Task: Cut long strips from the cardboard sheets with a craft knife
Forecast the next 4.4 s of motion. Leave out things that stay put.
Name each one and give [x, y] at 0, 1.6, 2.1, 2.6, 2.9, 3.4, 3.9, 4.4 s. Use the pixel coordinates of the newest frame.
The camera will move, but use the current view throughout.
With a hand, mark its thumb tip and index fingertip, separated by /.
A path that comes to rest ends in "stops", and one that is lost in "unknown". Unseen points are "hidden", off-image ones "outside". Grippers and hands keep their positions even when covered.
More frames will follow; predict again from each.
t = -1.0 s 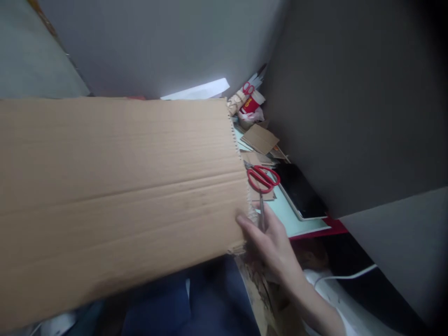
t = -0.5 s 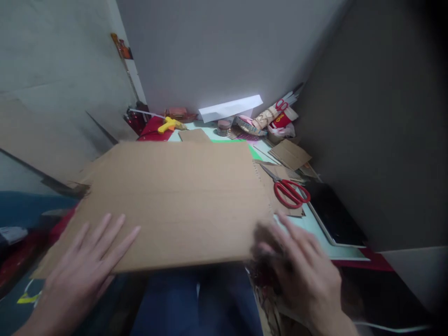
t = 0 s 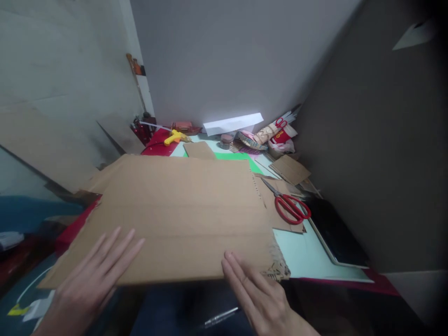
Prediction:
large brown cardboard sheet: [168, 217] hidden hidden [205, 194] [209, 193] [217, 192] [212, 189] [219, 187]
silver craft knife: [221, 317] [277, 235] [287, 292] [280, 295] [277, 296] [264, 294] [290, 258] [286, 257]
right hand: [254, 292]/[226, 266] [290, 249]/[282, 249] [313, 309]/outside unknown

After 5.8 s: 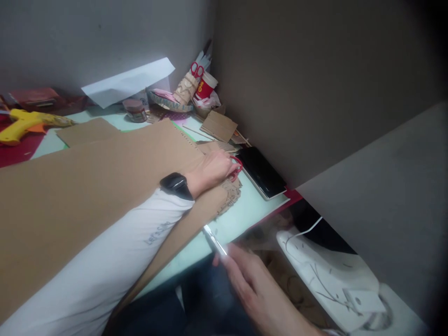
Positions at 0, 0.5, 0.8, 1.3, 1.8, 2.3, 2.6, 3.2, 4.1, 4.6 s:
large brown cardboard sheet: [102, 205] [95, 210] [99, 204] [120, 190] [132, 181] [139, 177] [144, 176] [137, 191] [125, 193] [116, 188]
silver craft knife: [216, 243] [210, 283] [237, 262] [253, 179] [243, 186] [237, 189] [244, 190] [262, 184] [240, 205] [239, 208]
left hand: [238, 166]/[229, 176] [240, 166]/[229, 175] [234, 174]/[237, 176] [223, 176]/[235, 178] [224, 174]/[241, 180] [219, 181]/[225, 187] [221, 174]/[220, 180] [246, 142]/[222, 155] [246, 142]/[223, 156] [247, 147]/[224, 159]
right hand: [222, 253]/[214, 269] [224, 295]/[217, 312] [255, 273]/[244, 289] [249, 192]/[247, 194] [237, 197]/[233, 186] [234, 198]/[225, 192] [234, 198]/[229, 193] [258, 197]/[248, 200] [244, 213]/[242, 237] [241, 216]/[246, 248]

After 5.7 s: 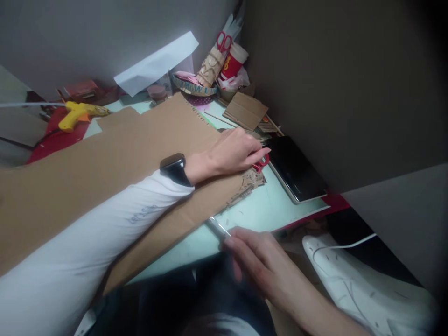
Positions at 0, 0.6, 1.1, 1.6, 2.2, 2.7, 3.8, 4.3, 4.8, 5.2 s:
large brown cardboard sheet: [112, 185] [114, 185] [112, 188] [127, 175] [129, 173] [128, 173] [123, 178] [123, 176] [115, 178] [118, 176]
silver craft knife: [220, 230] [215, 237] [209, 241] [234, 225] [227, 219] [218, 229] hidden hidden [249, 256] [276, 184]
left hand: [271, 150]/[248, 162] [272, 153]/[260, 161] [269, 152]/[252, 161] [298, 137]/[273, 148] [288, 134]/[269, 146] [291, 128]/[270, 142] [288, 126]/[266, 139] [285, 113]/[262, 130] [266, 140]/[244, 147] [261, 134]/[244, 146]
right hand: [226, 235]/[238, 273] [222, 246]/[229, 272] [215, 253]/[222, 275] [239, 232]/[245, 261] [234, 232]/[238, 254] [223, 241]/[225, 261] unknown

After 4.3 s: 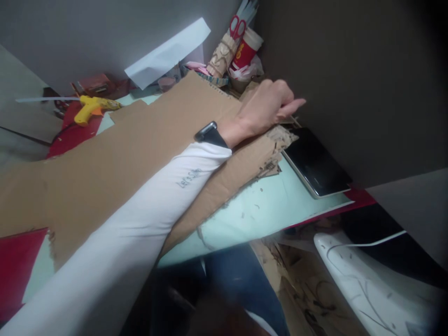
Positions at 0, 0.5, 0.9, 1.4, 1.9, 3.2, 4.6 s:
large brown cardboard sheet: [137, 168] [129, 169] [133, 167] [137, 166] [136, 163] [132, 177] [119, 188]
silver craft knife: hidden [267, 250] [297, 176] [279, 165] [262, 153] [222, 207] [209, 230]
left hand: [307, 100]/[279, 120] [284, 130]/[258, 139] [278, 124]/[257, 138] [261, 75]/[239, 99] [244, 72]/[225, 95] [233, 87]/[220, 103] [227, 106]/[220, 107]

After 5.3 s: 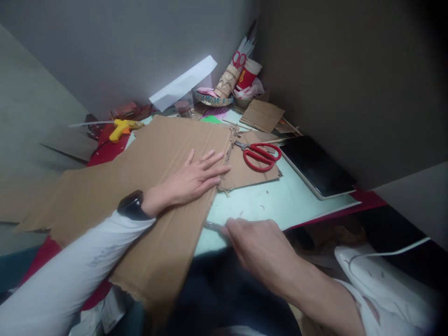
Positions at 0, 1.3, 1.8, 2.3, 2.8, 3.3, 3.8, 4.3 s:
silver craft knife: [217, 228] [214, 234] [216, 242] [216, 238] [216, 238] [219, 242] [214, 247] [213, 266]
left hand: [220, 179]/[232, 168] [221, 182]/[231, 172] [222, 183]/[233, 174] [219, 199]/[227, 195] [230, 210]/[212, 213] [225, 208]/[208, 213] [227, 203]/[210, 212] [227, 203]/[211, 211]
right hand: [224, 229]/[235, 238] [224, 237]/[234, 248] [224, 245]/[238, 263] [226, 244]/[234, 262] [225, 242]/[234, 262] [230, 252]/[240, 279] [225, 257]/[228, 277] [221, 289]/[227, 291]

